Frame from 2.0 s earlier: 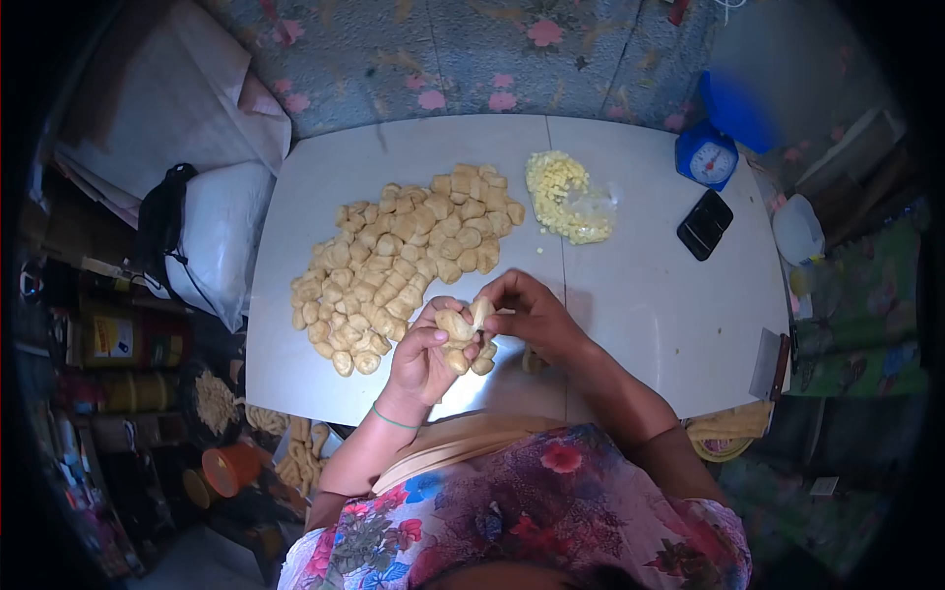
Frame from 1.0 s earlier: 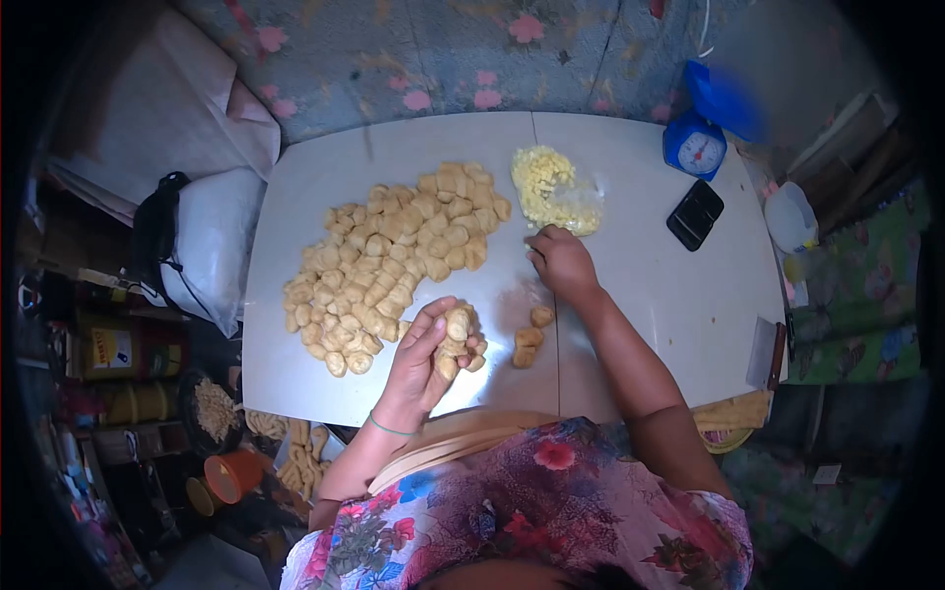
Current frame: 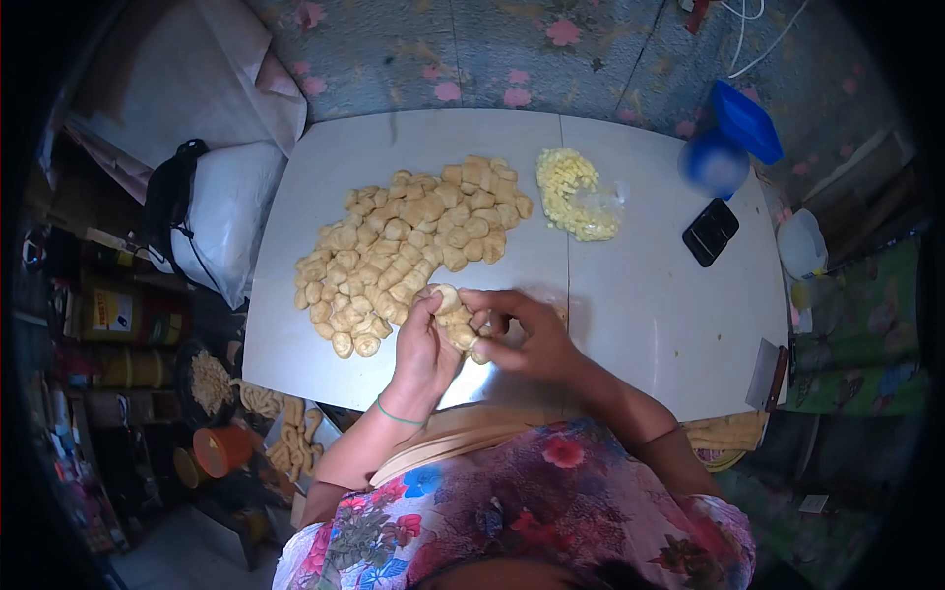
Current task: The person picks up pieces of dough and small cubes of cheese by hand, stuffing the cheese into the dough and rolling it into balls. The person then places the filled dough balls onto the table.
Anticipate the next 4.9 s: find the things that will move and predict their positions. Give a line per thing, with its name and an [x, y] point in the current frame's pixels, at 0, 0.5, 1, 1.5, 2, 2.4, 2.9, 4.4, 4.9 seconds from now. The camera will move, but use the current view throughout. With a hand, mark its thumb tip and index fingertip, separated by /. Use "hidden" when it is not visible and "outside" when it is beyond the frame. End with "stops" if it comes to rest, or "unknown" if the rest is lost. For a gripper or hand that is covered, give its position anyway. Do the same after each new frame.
small dough piece: [462, 336] [468, 331] [522, 303] stops
small dough piece: [444, 299] [438, 299] [454, 302] [472, 310] [517, 300] [551, 293] [587, 284] stops
small dough piece: [461, 343] [459, 335] [456, 326] [454, 331] [448, 323] [444, 318] [455, 325] [394, 391] [415, 395]
small dough piece: hidden hidden hidden hidden hidden hidden hidden [423, 383] [444, 389]
left hand: [436, 295]/[447, 295] [453, 308]/[438, 290] [457, 323]/[453, 291] [472, 334]/[465, 297] [441, 323]/[452, 300] [434, 321]/[439, 297] [446, 323]/[452, 303] [397, 396]/[398, 380] [413, 397]/[419, 381]
right hand: [483, 331]/[474, 296] [474, 342]/[469, 323] [532, 298]/[529, 276] [479, 337]/[479, 325] [561, 248]/[560, 243] [527, 243]/[523, 240] [465, 322]/[453, 301] [438, 386]/[424, 374] [447, 391]/[438, 370]

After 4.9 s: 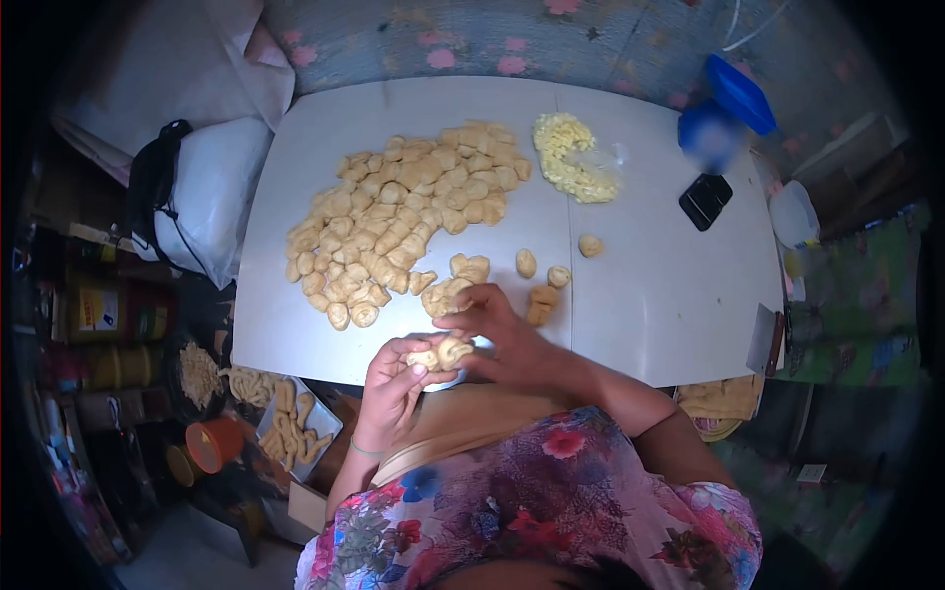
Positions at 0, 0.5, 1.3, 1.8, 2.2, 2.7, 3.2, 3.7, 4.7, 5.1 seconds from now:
small dough piece: [591, 245] [589, 244] [591, 289] stops
handful of dough pieces: hidden hidden [463, 294] [463, 294] [463, 294] [463, 294] [463, 294] [475, 291] [465, 312] [426, 290]
left hand: [420, 362]/[426, 344] [535, 292]/[546, 270] [548, 322]/[561, 305] [549, 108]/[542, 110] [600, 138]/[593, 129] [578, 129]/[583, 126] [518, 161]/[524, 155] [490, 305]/[480, 252] [474, 314]/[469, 298] [402, 275]/[430, 272]
right hand: [459, 352]/[449, 329] [583, 246]/[596, 227] [569, 142]/[566, 131] [585, 128]/[584, 122] [618, 143]/[602, 130] [607, 141]/[595, 137] [547, 196]/[546, 188] [550, 237]/[541, 221] [570, 352]/[557, 332] [553, 328]/[551, 320]

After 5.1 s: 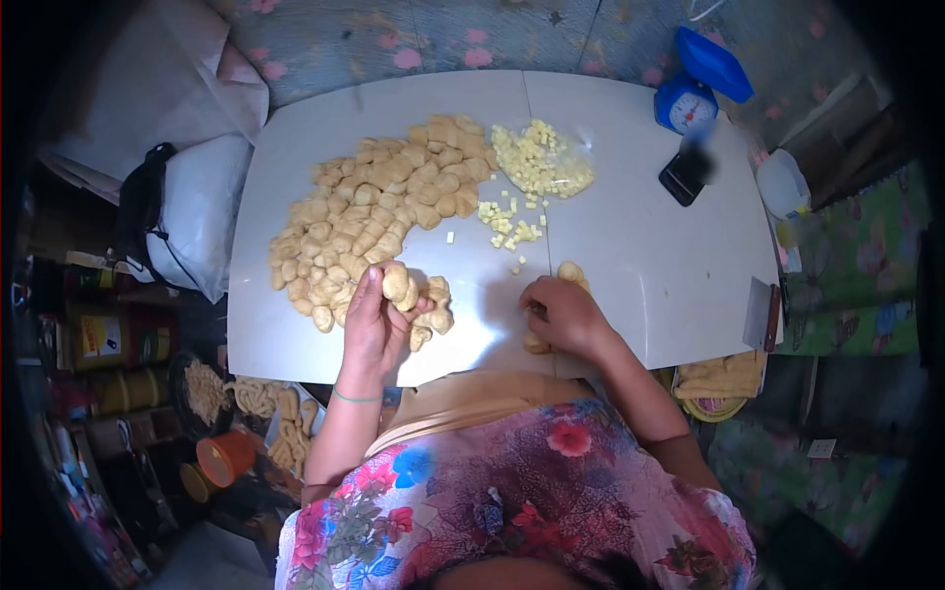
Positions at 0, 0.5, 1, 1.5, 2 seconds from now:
handful of dough pieces: [400, 286] [443, 298] [443, 301] [430, 293] [445, 298]
left hand: [371, 273]/[398, 268] [439, 300]/[437, 283] [440, 287]/[438, 273] [412, 285]/[419, 265] [436, 299]/[422, 281]
right hand: [532, 315]/[530, 307] [463, 290]/[460, 267] [457, 292]/[436, 245] [472, 293]/[455, 235] [467, 306]/[454, 287]

